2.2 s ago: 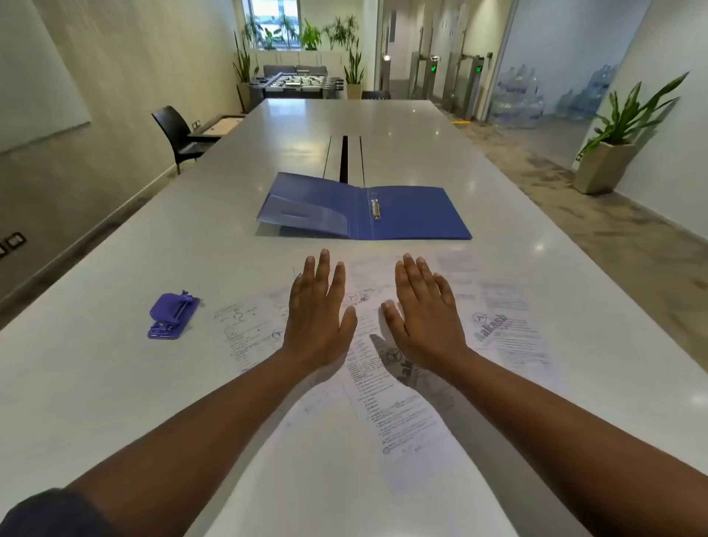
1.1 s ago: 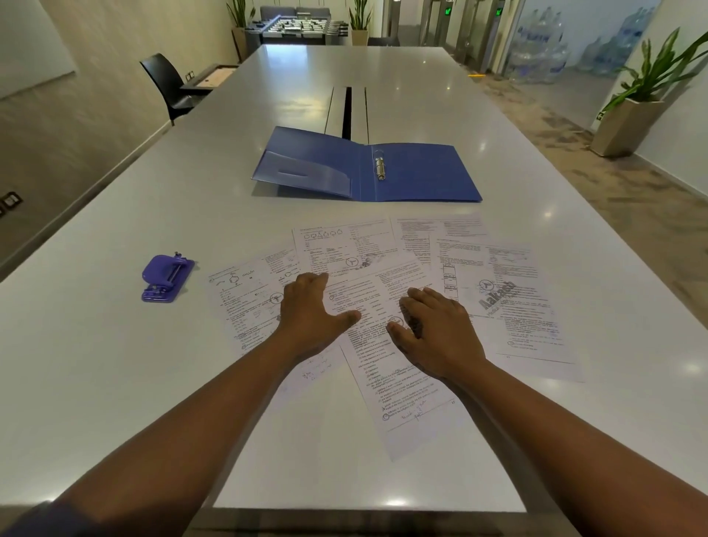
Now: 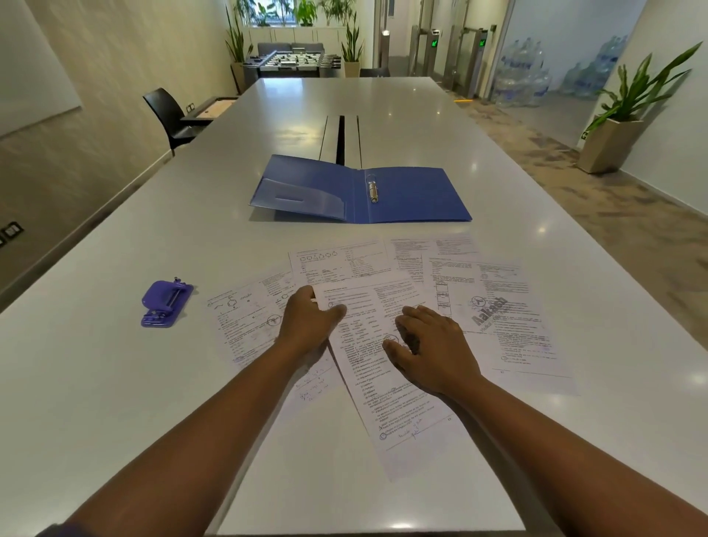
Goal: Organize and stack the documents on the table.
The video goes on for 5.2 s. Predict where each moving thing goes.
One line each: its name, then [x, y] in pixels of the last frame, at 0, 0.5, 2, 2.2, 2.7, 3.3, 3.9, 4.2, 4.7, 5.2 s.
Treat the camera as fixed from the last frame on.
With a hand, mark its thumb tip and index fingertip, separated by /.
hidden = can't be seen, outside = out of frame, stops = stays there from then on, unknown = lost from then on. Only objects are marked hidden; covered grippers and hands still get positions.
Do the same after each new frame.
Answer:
printed paper sheet: [385, 363] [386, 356] [398, 332] [399, 330] [400, 331] [368, 299] [342, 278] [322, 288] hidden hidden
printed paper sheet: [494, 317] [494, 317] [493, 320] [490, 317] [499, 313] [494, 286] [430, 256] [402, 254] [387, 227] [396, 222]
left hand: [344, 312]/[336, 297] [323, 270]/[335, 289] [362, 305]/[360, 292] [359, 305]/[358, 292] [360, 304]/[359, 292] [323, 252]/[330, 265] [326, 235]/[338, 242] [329, 227]/[347, 236] [332, 212]/[333, 199] [330, 209]/[330, 198]
right hand: [389, 341]/[406, 335] [392, 330]/[408, 290] [486, 318]/[536, 317] [490, 323]/[537, 317] [514, 330]/[537, 318] [557, 273]/[554, 298] [484, 254]/[477, 264] [450, 250]/[448, 248] [447, 232]/[461, 207] [451, 226]/[453, 211]

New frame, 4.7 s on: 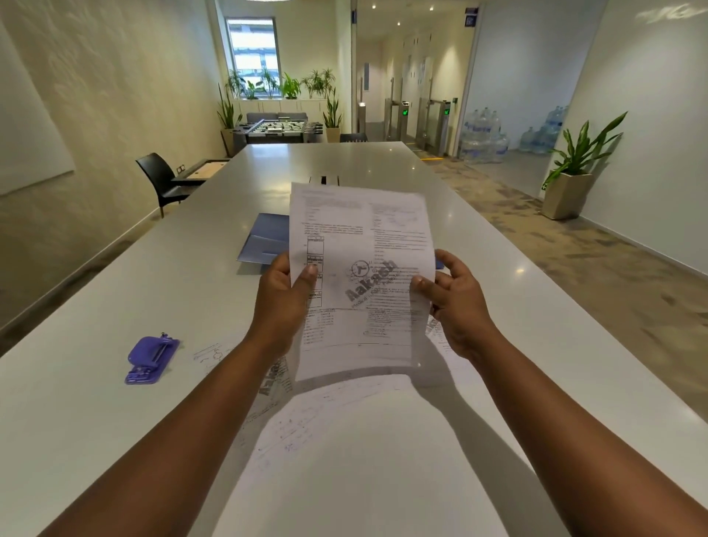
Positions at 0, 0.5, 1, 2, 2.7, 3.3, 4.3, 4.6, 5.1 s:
printed paper sheet: [361, 279] [368, 274] [375, 300] [378, 332] [368, 342] [366, 340] [413, 298] [410, 281] hidden
printed paper sheet: [305, 317] [305, 317] [305, 317] [305, 317] [303, 353] [309, 347] [336, 275] [338, 306] [346, 316]
left hand: [312, 267]/[314, 256] [311, 264]/[311, 255] [326, 291]/[325, 282] [300, 326]/[289, 318] [293, 326]/[287, 330] [305, 326]/[308, 330] [288, 239]/[292, 253] [281, 280]/[285, 297] [297, 303]/[298, 312]
right hand: [415, 281]/[426, 259] [417, 276]/[417, 263] [401, 315]/[401, 295] [412, 326]/[412, 325] [394, 336]/[395, 335] [396, 337]/[396, 340] [394, 315]/[394, 311] [399, 304]/[392, 297] [404, 283]/[384, 290]

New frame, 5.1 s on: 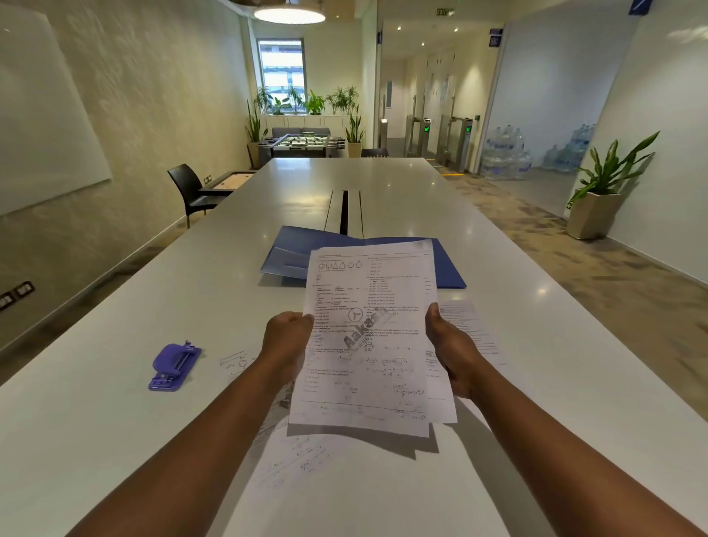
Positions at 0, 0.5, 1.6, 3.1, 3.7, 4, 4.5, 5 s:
printed paper sheet: [367, 334] [371, 335] [371, 294] [370, 313] [368, 364] [357, 376] [351, 384] [350, 383]
printed paper sheet: [282, 421] [282, 421] [282, 421] [282, 421] [280, 414] [283, 420] [283, 408] [286, 399]
left hand: [319, 319]/[319, 327] [320, 319]/[324, 327] [324, 289]/[322, 275] [331, 316]/[330, 312] [290, 362]/[258, 346] [297, 356]/[274, 342] [281, 368]/[263, 359] [273, 371]/[274, 371]
right hand: [429, 303]/[407, 310] [432, 300]/[403, 310] [416, 294]/[413, 280] [403, 324]/[400, 314] [402, 347]/[400, 347] [394, 361]/[391, 365] [387, 371]/[385, 375] [384, 373]/[383, 376]

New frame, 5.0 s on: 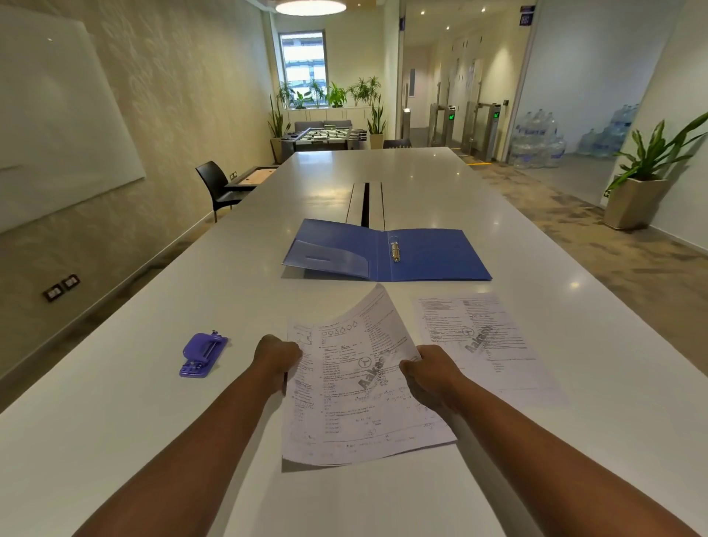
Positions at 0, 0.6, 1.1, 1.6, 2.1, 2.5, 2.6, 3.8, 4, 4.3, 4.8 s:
printed paper sheet: [371, 374] [389, 349] [402, 350] [427, 339] hidden hidden hidden hidden hidden hidden hidden
printed paper sheet: [308, 387] [306, 328] [313, 301] [333, 325] [369, 334] [376, 326] [373, 312] [380, 304] [385, 303] [385, 299] [407, 344]
left hand: [295, 361]/[297, 361] [297, 258]/[294, 281] [296, 228]/[298, 252] [290, 266]/[296, 283] [316, 297]/[324, 305] [326, 283]/[328, 282] [325, 276]/[328, 269] [331, 308]/[341, 286] [339, 306]/[347, 288] [348, 306]/[351, 296] [369, 341]/[373, 335]
right hand: [406, 365]/[404, 368] [425, 349]/[423, 350] [431, 334]/[428, 330] [424, 327]/[416, 320] [430, 305]/[415, 317] [415, 328]/[409, 313] [419, 322]/[411, 306] [416, 330]/[410, 305] [416, 328]/[412, 305] [418, 336]/[412, 313] [458, 355]/[468, 329]

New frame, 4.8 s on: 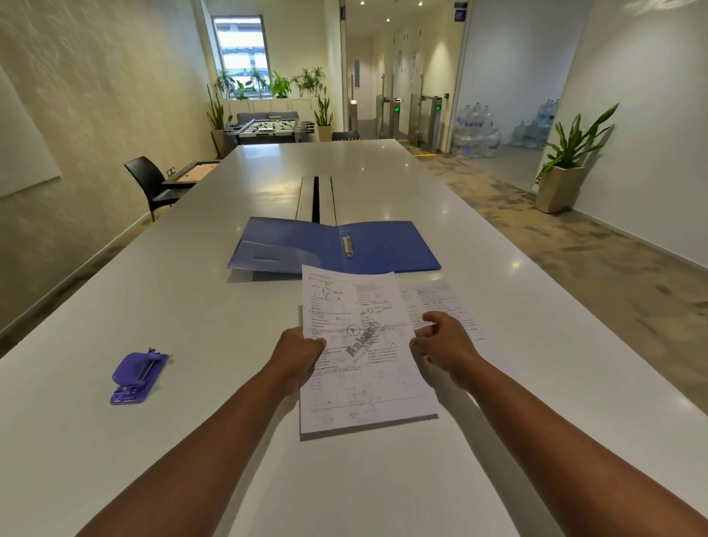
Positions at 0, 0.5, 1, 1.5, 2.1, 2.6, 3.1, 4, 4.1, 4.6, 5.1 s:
printed paper sheet: [358, 345] [362, 352] [363, 354] [359, 351] [299, 344] [285, 331] hidden hidden hidden hidden hidden
printed paper sheet: [442, 308] [444, 323] [447, 325] [440, 320] [411, 312] [357, 315] [351, 319] [358, 312] [358, 313] [357, 312] [353, 318]
left hand: [323, 343]/[327, 336] [325, 351]/[334, 346] [326, 350]/[333, 345] [319, 353]/[326, 347] [261, 346]/[271, 339] [293, 339]/[305, 326] [313, 305]/[308, 298] [311, 289]/[307, 278] [314, 295]/[309, 286] [316, 305]/[316, 291] [311, 305]/[311, 291]
right hand: [412, 347]/[421, 320] [453, 350]/[481, 335] [455, 357]/[479, 347] [494, 346]/[479, 341] [475, 325]/[458, 319] [417, 326]/[415, 334] [397, 321]/[399, 306] [393, 306]/[392, 286] [392, 311]/[390, 291] [391, 315]/[386, 296] [388, 319]/[384, 299]

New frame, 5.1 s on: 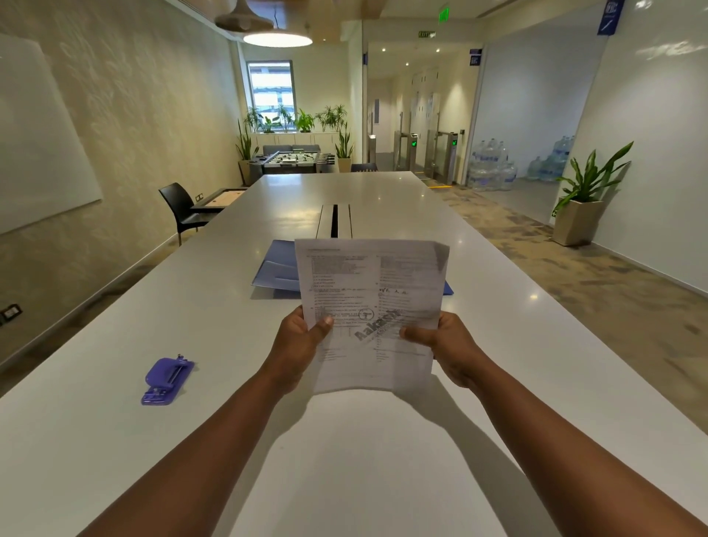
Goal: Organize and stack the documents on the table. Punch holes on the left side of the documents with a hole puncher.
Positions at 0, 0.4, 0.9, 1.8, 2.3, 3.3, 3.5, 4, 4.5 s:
printed paper sheet: [371, 317] [371, 318] [370, 321] [360, 332] [348, 343] [254, 365] [256, 363] [343, 343] [419, 353]
purple hole punch: [167, 380] [167, 380] [167, 380] [167, 380] [167, 380] [168, 377] [168, 379] [261, 361] [342, 371]
left hand: [330, 318]/[330, 306] [329, 320]/[330, 307] [331, 329]/[331, 317] [323, 332]/[325, 325] [303, 343]/[302, 345] [159, 365]/[158, 370] [162, 371]/[162, 373] [257, 353]/[259, 351] [336, 364]/[340, 365]
right hand: [401, 335]/[397, 316] [395, 344]/[391, 319] [396, 347]/[389, 326] [385, 335]/[385, 324] [376, 347]/[371, 337] [283, 365]/[279, 357] [284, 366]/[279, 358] [369, 345]/[365, 338] [445, 359]/[439, 352]

